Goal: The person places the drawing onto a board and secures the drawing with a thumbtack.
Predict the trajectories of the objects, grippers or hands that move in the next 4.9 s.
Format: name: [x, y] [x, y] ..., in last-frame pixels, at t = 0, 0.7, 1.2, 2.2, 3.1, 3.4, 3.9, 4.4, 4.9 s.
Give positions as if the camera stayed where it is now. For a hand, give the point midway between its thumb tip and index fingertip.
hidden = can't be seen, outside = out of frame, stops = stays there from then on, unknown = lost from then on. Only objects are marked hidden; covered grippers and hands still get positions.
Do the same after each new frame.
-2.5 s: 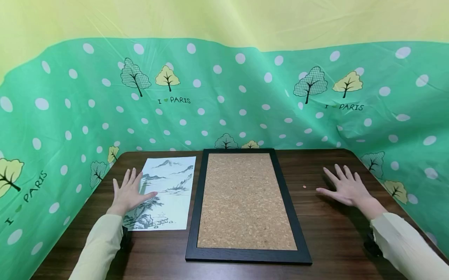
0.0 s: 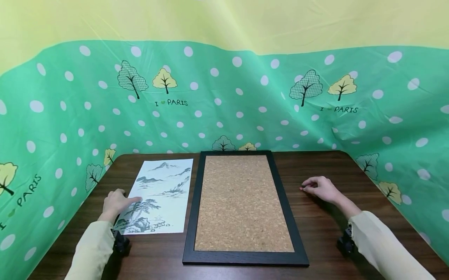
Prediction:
ink landscape drawing: [160, 193] [160, 193] [159, 193] [157, 198] [148, 183] [165, 183] [193, 183] [219, 189] [237, 198]
left hand: [136, 197] [139, 203] [139, 203] [131, 202] [121, 191] [139, 188] [167, 188] [195, 193] [213, 201]
right hand: [311, 188] [309, 189] [309, 188] [311, 190] [309, 188] [305, 188] stops

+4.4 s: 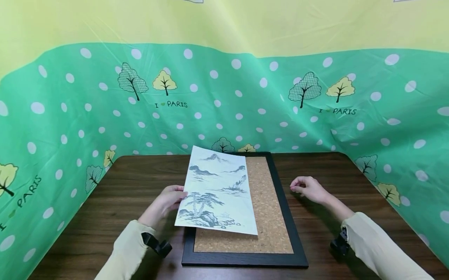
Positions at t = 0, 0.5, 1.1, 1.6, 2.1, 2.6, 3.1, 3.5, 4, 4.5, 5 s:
ink landscape drawing: [218, 190] [236, 199] stops
red thumbtack: [292, 188] [294, 189] [292, 191] [293, 191] [292, 187] [278, 173] [261, 165] [252, 163] [242, 166] stops
left hand: [194, 194] [212, 202] [214, 208] [210, 200] [200, 195] stops
right hand: [300, 189] [301, 190] [300, 191] [301, 191] [299, 188] [286, 174] [268, 165] [259, 163] [249, 166] stops

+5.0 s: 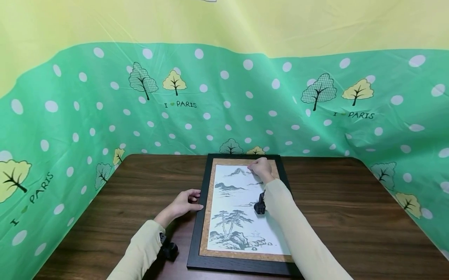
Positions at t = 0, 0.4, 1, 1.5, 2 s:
right hand: [256, 168] [257, 168] [261, 167] [280, 169] [304, 176]

